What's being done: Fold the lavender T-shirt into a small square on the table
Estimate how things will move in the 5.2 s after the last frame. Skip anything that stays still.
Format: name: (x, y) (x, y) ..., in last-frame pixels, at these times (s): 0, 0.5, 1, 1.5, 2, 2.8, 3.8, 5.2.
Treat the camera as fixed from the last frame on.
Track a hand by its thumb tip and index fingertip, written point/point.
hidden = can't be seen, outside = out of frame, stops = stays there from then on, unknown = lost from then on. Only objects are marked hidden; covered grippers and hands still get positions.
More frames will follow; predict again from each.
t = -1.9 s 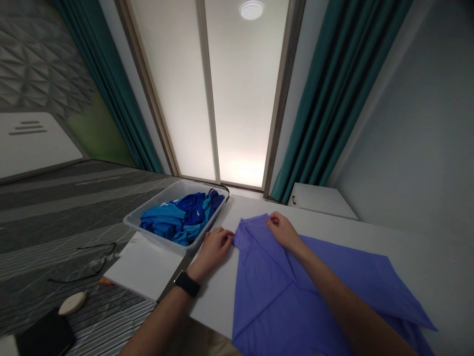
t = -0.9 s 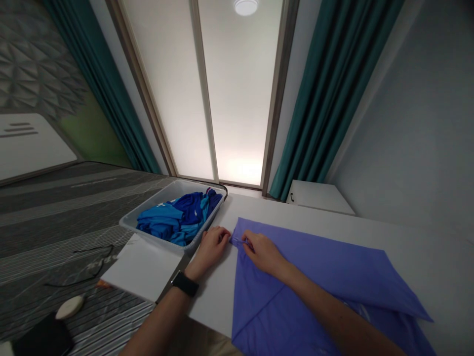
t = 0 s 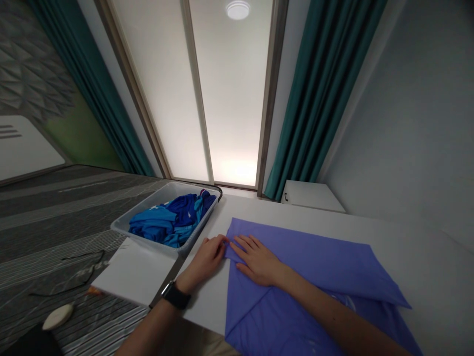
lavender T-shirt: (304, 285) (299, 289) (298, 289) (296, 289) (292, 286) (287, 281) (286, 263) (277, 265)
left hand: (224, 246)/(229, 246) (244, 245)/(249, 231) (268, 245)/(265, 228) (266, 243)/(263, 226) (283, 257)/(283, 238) (322, 258)/(324, 242) (393, 292)/(373, 274) (337, 239)/(342, 231)
right hand: (237, 266)/(230, 245) (276, 252)/(272, 235) (302, 250)/(302, 234) (315, 253)/(313, 237) (313, 253)/(311, 237) (353, 246)/(341, 238) (377, 256)/(370, 255) (353, 240)/(347, 230)

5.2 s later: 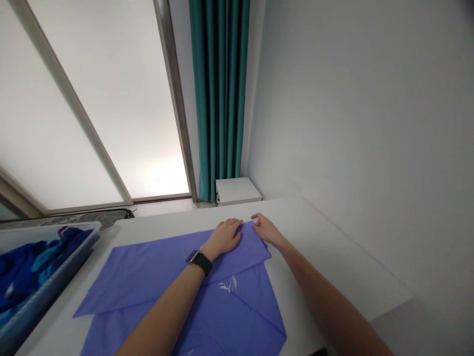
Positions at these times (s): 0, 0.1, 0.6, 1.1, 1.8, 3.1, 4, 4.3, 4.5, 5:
lavender T-shirt: (189, 289) (190, 289) (190, 289) (190, 290) (196, 298) (204, 285) (203, 280) (200, 282) (199, 283) (196, 283)
left hand: (240, 234)/(244, 223) (239, 233)/(243, 223) (241, 234)/(244, 226) (239, 233)/(242, 230) (180, 261)/(187, 243) (146, 254)/(149, 238) (163, 261)/(169, 244) (202, 258)/(204, 259) (223, 258)/(222, 259) (229, 258)/(229, 258)
right hand: (255, 227)/(251, 219) (256, 226)/(251, 218) (256, 223)/(250, 217) (249, 234)/(240, 225) (238, 247)/(240, 232) (263, 221)/(260, 216) (255, 228)/(252, 221) (256, 229)/(250, 222) (265, 238)/(255, 232) (263, 234)/(258, 235)

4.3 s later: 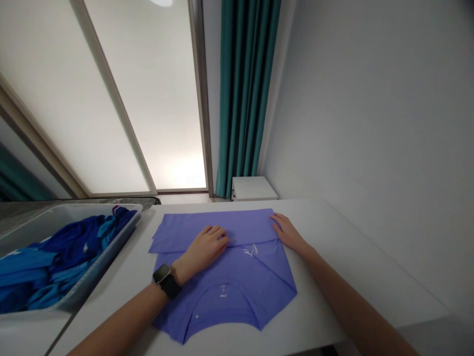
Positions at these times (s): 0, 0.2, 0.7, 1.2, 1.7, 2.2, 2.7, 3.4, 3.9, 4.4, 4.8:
left hand: (226, 244)/(227, 245) (244, 246)/(244, 247) (250, 247)/(250, 247) (270, 242)/(272, 238) (268, 218)/(264, 223) (262, 212)/(258, 217) (257, 207)/(252, 212) (261, 210)/(256, 215) (274, 234)/(272, 230) (271, 231)/(270, 230) (271, 229)/(271, 227)
right hand: (274, 225)/(268, 217) (283, 234)/(273, 227) (282, 230)/(276, 231) (279, 225)/(275, 225) (288, 220)/(283, 220) (278, 229)/(275, 229) (244, 249)/(245, 245) (275, 231)/(272, 235) (283, 260)/(276, 250) (283, 259)/(273, 246) (283, 258)/(275, 245)

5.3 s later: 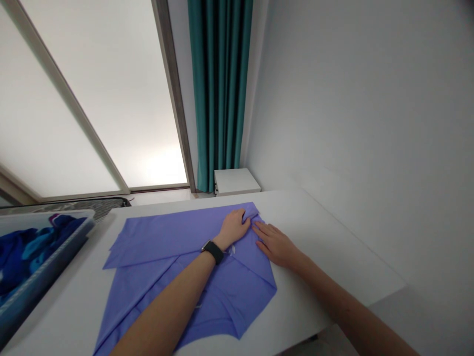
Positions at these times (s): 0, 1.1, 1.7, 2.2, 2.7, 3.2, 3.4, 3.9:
lavender T-shirt: (193, 269) (193, 268) (193, 268) (197, 271) (203, 269) stops
left hand: (249, 218)/(247, 219) (258, 233)/(256, 223) (260, 238)/(257, 220) (232, 232)/(232, 217) (146, 241)/(152, 228) (150, 244)/(155, 231) (138, 241)/(145, 229) (134, 245)/(140, 232)
right hand: (258, 241)/(251, 227) (263, 219)/(262, 213) (265, 225)/(260, 215) (264, 225)/(258, 218) (265, 225)/(259, 219) (267, 221)/(261, 215) (250, 222)/(245, 216) (245, 216)/(241, 209)

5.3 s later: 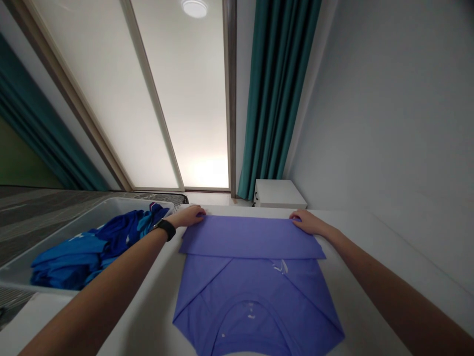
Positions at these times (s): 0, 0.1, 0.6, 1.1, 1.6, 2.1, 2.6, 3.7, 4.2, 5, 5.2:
lavender T-shirt: (253, 277) (253, 277) (251, 274) (253, 243) (252, 254) stops
left hand: (202, 219)/(205, 218) (202, 218)/(203, 218) (202, 217)/(200, 218) (201, 196)/(199, 197) (191, 256)/(192, 256) (188, 272)/(191, 271) (189, 270)/(190, 270) (225, 281)/(233, 260) (237, 293)/(247, 269) (212, 240)/(220, 232) (208, 231)/(212, 223)
right hand: (294, 221)/(290, 221) (295, 221)/(291, 222) (295, 219)/(293, 222) (304, 199)/(301, 200) (322, 258)/(316, 257) (328, 275)/(322, 274) (328, 277)/(323, 276) (302, 274)/(288, 261) (276, 296)/(262, 273) (292, 252)/(279, 243) (298, 234)/(289, 229)

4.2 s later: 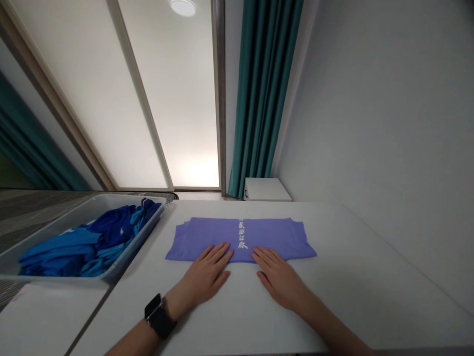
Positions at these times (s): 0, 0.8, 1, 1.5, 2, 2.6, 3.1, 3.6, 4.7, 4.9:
lavender T-shirt: (241, 240) (242, 241) (243, 241) (243, 243) (243, 245) (245, 202) (242, 218) (241, 218) (243, 242) (243, 244)
left hand: (227, 272)/(236, 252) (204, 230)/(212, 222) (200, 223)/(204, 216) (200, 225)/(200, 224) (195, 230)/(197, 230) (197, 211)/(201, 209) (192, 229)/(199, 226) (192, 229)/(199, 227) (179, 257)/(188, 255) (178, 261)/(188, 257)
right hand: (261, 272)/(249, 255) (275, 236)/(265, 230) (280, 222)/(274, 219) (286, 225)/(285, 225) (290, 230)/(288, 230) (294, 210)/(289, 207) (295, 229)/(289, 227) (296, 230)/(288, 228) (311, 260)/(302, 255) (313, 263)/(303, 258)

